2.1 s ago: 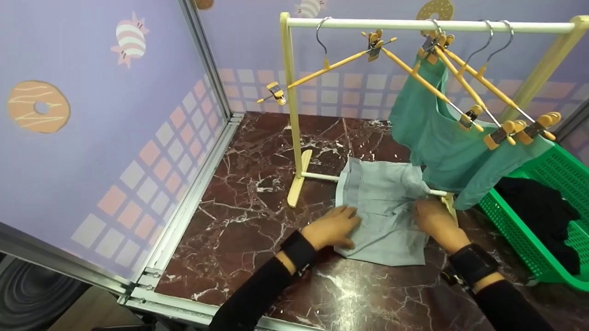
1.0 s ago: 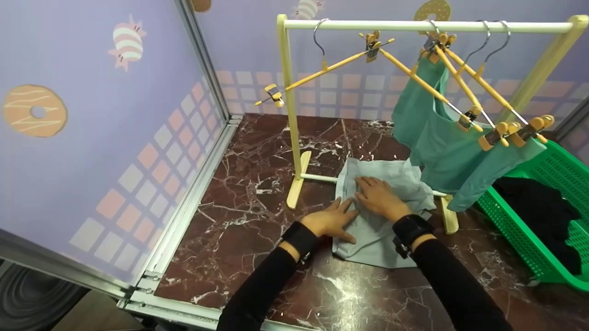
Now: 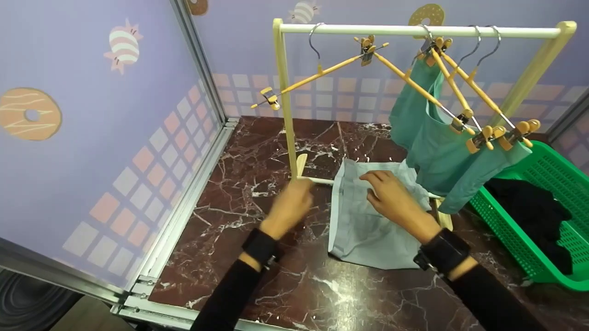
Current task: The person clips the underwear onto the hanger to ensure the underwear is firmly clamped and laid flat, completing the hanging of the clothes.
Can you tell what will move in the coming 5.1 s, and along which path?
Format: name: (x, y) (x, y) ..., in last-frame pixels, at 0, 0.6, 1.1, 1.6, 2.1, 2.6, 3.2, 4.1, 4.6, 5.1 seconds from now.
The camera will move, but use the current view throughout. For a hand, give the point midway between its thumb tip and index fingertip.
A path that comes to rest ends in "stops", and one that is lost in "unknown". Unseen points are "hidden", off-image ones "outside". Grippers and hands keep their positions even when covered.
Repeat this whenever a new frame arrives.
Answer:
wooden clip hanger: (455, 89) (455, 89) (455, 89) (451, 86) (431, 86) (431, 83) (458, 87) (398, 193) (342, 197) (325, 194)
left hand: (308, 184) (285, 132) (290, 133) stops
right hand: (361, 179) (403, 163) (465, 98) (462, 95) (432, 104) (430, 101) (458, 109) (397, 203) (342, 207) (319, 203)

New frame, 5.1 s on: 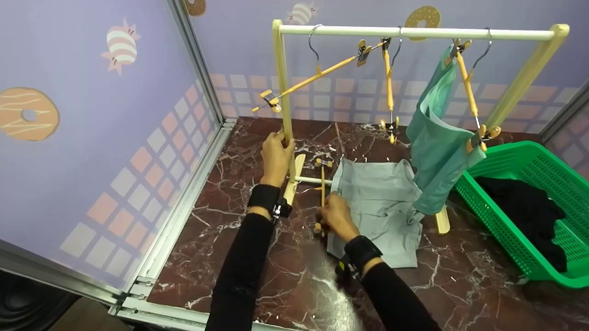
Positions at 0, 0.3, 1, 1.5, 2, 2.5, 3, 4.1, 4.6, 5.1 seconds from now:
left hand: (290, 137) (290, 137) (290, 136) (286, 138) (304, 213) (309, 227) (315, 224) (318, 225) (319, 223) (313, 222)
right hand: (318, 203) (313, 203) (318, 212) (345, 236) (333, 247) (331, 248) (336, 239) (338, 228) (338, 224) (340, 217)

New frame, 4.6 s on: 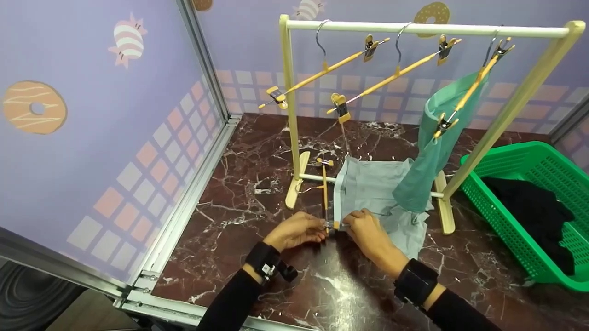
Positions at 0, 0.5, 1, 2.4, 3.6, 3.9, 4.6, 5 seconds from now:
left hand: (323, 221) (317, 220) (316, 217) (318, 222) (319, 170) (319, 162) (323, 159) (324, 159)
right hand: (342, 222) (345, 215) (339, 213) (337, 220) (352, 170) (347, 172) (348, 176) (344, 177)

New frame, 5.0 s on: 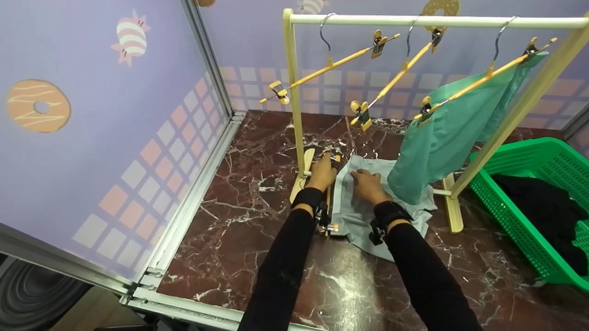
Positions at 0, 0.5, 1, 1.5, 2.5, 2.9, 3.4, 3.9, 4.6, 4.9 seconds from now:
left hand: (329, 157) (328, 162) (328, 163) (327, 162) (326, 158) (321, 154) (319, 152) (328, 149) (331, 145) (334, 148)
right hand: (349, 175) (354, 165) (356, 163) (360, 164) (361, 164) (360, 164) (363, 165) (368, 153) (367, 140) (364, 141)

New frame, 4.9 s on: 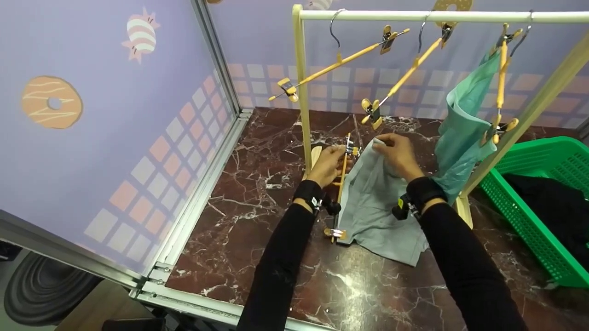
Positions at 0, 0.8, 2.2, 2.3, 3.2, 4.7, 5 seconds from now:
wooden clip hanger: (341, 186) (342, 185) (344, 184) (345, 183) (346, 182) (338, 199) (337, 198)
left hand: (341, 145) (342, 142) (343, 139) (346, 139) (348, 140) (296, 142) (300, 121)
right hand: (372, 139) (370, 137) (361, 135) (361, 133) (363, 130) (341, 176) (337, 187)

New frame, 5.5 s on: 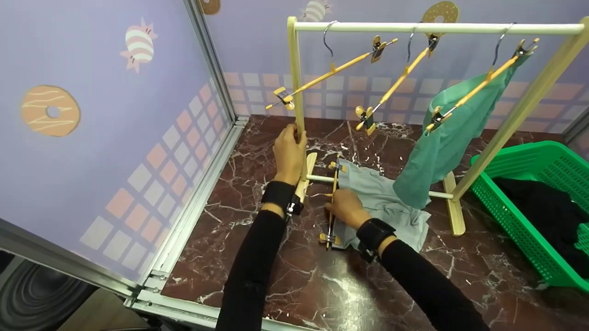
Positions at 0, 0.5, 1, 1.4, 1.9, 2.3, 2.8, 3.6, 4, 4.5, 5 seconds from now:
gray boxer underwear: (379, 205) (381, 202) (378, 210) (372, 200) (369, 175) (387, 181) (397, 179) (427, 146) (430, 135) (423, 135) (415, 130)
wooden clip hanger: (333, 202) (337, 198) (357, 176) (369, 163) (385, 147) (412, 151) (421, 144) (459, 87) (464, 81) (450, 84) (442, 84)
right hand: (328, 203) (332, 201) (351, 184) (362, 167) (375, 154) (396, 160) (405, 155) (447, 94) (452, 85) (438, 86) (430, 89)

